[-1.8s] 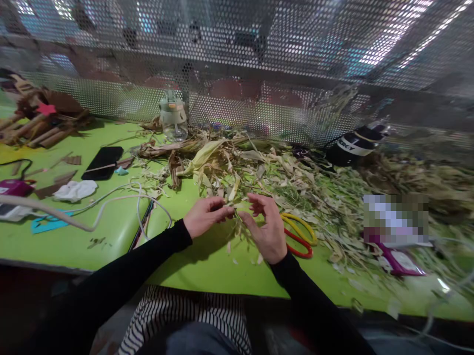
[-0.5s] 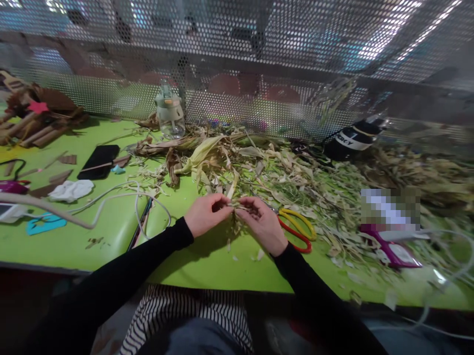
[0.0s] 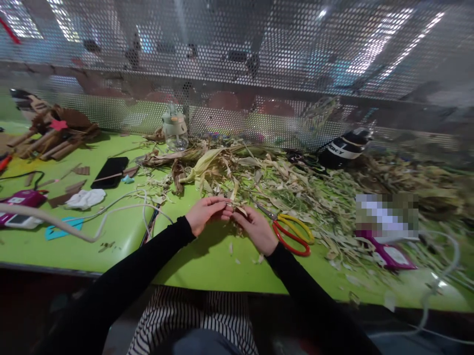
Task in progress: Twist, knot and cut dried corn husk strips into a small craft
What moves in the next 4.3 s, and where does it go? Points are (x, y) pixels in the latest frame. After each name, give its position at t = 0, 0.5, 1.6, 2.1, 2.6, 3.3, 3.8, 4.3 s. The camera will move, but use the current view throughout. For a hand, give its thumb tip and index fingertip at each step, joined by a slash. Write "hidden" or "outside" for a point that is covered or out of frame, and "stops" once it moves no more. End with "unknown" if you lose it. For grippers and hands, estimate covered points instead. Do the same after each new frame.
small knotted corn husk craft: (234, 212) (232, 211) (238, 199) (230, 198) stops
left hand: (228, 203)/(230, 201) (235, 208)/(235, 211) (237, 206)/(233, 208) (230, 191)/(227, 190) (232, 194)/(226, 195) (227, 189)/(223, 191) stops
right hand: (232, 213)/(232, 216) (232, 204)/(231, 204) (248, 185)/(245, 188) (235, 193)/(233, 190) (235, 193)/(234, 195) (245, 187)/(244, 190) stops

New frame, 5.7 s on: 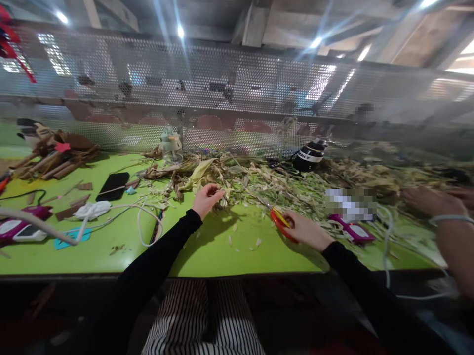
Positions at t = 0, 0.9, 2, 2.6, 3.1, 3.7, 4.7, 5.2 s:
red and yellow handled scissors: (278, 218) (249, 214) (263, 212) (279, 216) (279, 216) (279, 216) (279, 216) (265, 215)
small knotted corn husk craft: (223, 197) (221, 196) (222, 202) (236, 204) (228, 193) (231, 196) (233, 195) (227, 196)
left hand: (225, 191)/(220, 190) (221, 193)/(220, 190) (222, 192)/(219, 192) (236, 201)/(231, 201) (228, 190)/(224, 188) (230, 191)/(223, 194) (235, 192)/(229, 192) (229, 187)/(224, 192)
right hand: (276, 226)/(279, 223) (249, 212)/(241, 220) (254, 207)/(255, 203) (237, 195)/(237, 200) (241, 187)/(240, 191) (240, 192)/(239, 193) (236, 194)/(235, 194) (255, 206)/(259, 208)

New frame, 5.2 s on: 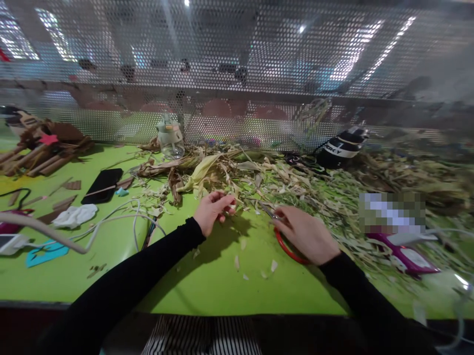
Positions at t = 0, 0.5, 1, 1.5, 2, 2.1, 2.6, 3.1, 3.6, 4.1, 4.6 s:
red and yellow handled scissors: (283, 229) (291, 218) (253, 215) (253, 222) (252, 221) (251, 221) (251, 221) (267, 210) (266, 210) (263, 211) (259, 214)
small knotted corn husk craft: (233, 205) (233, 202) (225, 197) (226, 198) (227, 200) (227, 200) (227, 200) (228, 200) (228, 199) (232, 199) (228, 202)
left hand: (237, 194)/(230, 199) (235, 193)/(226, 193) (218, 181)/(215, 180) (223, 183)/(216, 184) (225, 185)/(220, 187) (225, 186)/(219, 187) (226, 187)/(218, 188) (230, 189)/(217, 186) (225, 184)/(222, 186) (233, 199)/(234, 187) (227, 187)/(226, 192)
right hand: (270, 217)/(274, 219) (286, 222)/(289, 210) (253, 205)/(246, 216) (253, 216)/(243, 225) (251, 218)/(247, 227) (250, 219)/(248, 227) (252, 220)/(248, 227) (266, 206)/(262, 212) (267, 207)/(260, 213) (263, 207)/(258, 216) (257, 214)/(257, 217)

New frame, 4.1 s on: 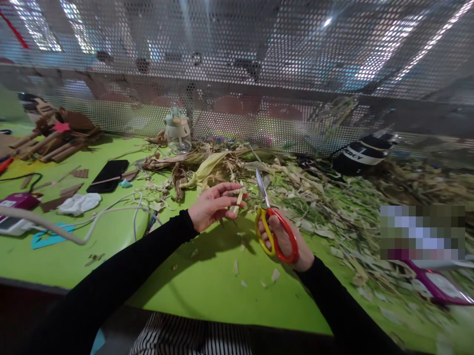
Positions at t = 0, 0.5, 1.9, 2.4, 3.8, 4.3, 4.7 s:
red and yellow handled scissors: (270, 217) (265, 220) (314, 240) stops
small knotted corn husk craft: (237, 200) (233, 203) (244, 211) (245, 216) (226, 203) (226, 203) hidden
large pale yellow corn husk bunch: (210, 165) (210, 165) (210, 165) (210, 165) hidden (181, 153) (247, 198)
left hand: (238, 200)/(239, 188) (233, 188)/(231, 193) (248, 211)/(241, 209) (246, 216)/(242, 222) unknown
right hand: (270, 213)/(264, 221) (262, 219)/(262, 222) (251, 205)/(249, 206) (252, 212)/(254, 223) (279, 195)/(282, 199) (253, 167)/(252, 162) (233, 209)/(230, 199)

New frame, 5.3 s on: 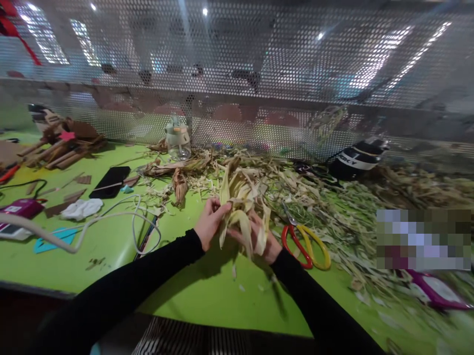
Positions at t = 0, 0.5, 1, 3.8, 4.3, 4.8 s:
large pale yellow corn husk bunch: (242, 205) (240, 196) (238, 196) (245, 195) (252, 194) (243, 198)
left hand: (232, 201)/(222, 206) (233, 206)/(221, 199) (239, 208)/(228, 197) (231, 206)/(233, 212) (245, 221)/(244, 210) (246, 231)/(238, 225)
right hand: (233, 213)/(229, 212) (236, 213)/(244, 207) (244, 211)/(246, 209) (248, 206)/(242, 203) unknown

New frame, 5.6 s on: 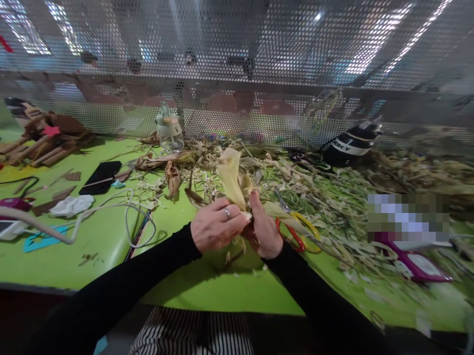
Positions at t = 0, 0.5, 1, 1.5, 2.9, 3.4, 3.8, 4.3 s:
large pale yellow corn husk bunch: (237, 185) (239, 180) (236, 179) (246, 180) (264, 168) (272, 179) (241, 174) (240, 168)
left hand: (243, 223)/(239, 229) (237, 214)/(231, 204) (230, 190)/(230, 194) (225, 187)/(235, 194) (246, 194)/(245, 194) (266, 212)/(261, 212) (241, 201)/(231, 196) (241, 191)/(231, 193)
right hand: (250, 190)/(236, 210) (251, 189)/(247, 209) (245, 194)/(244, 197) (259, 185)/(252, 200) unknown

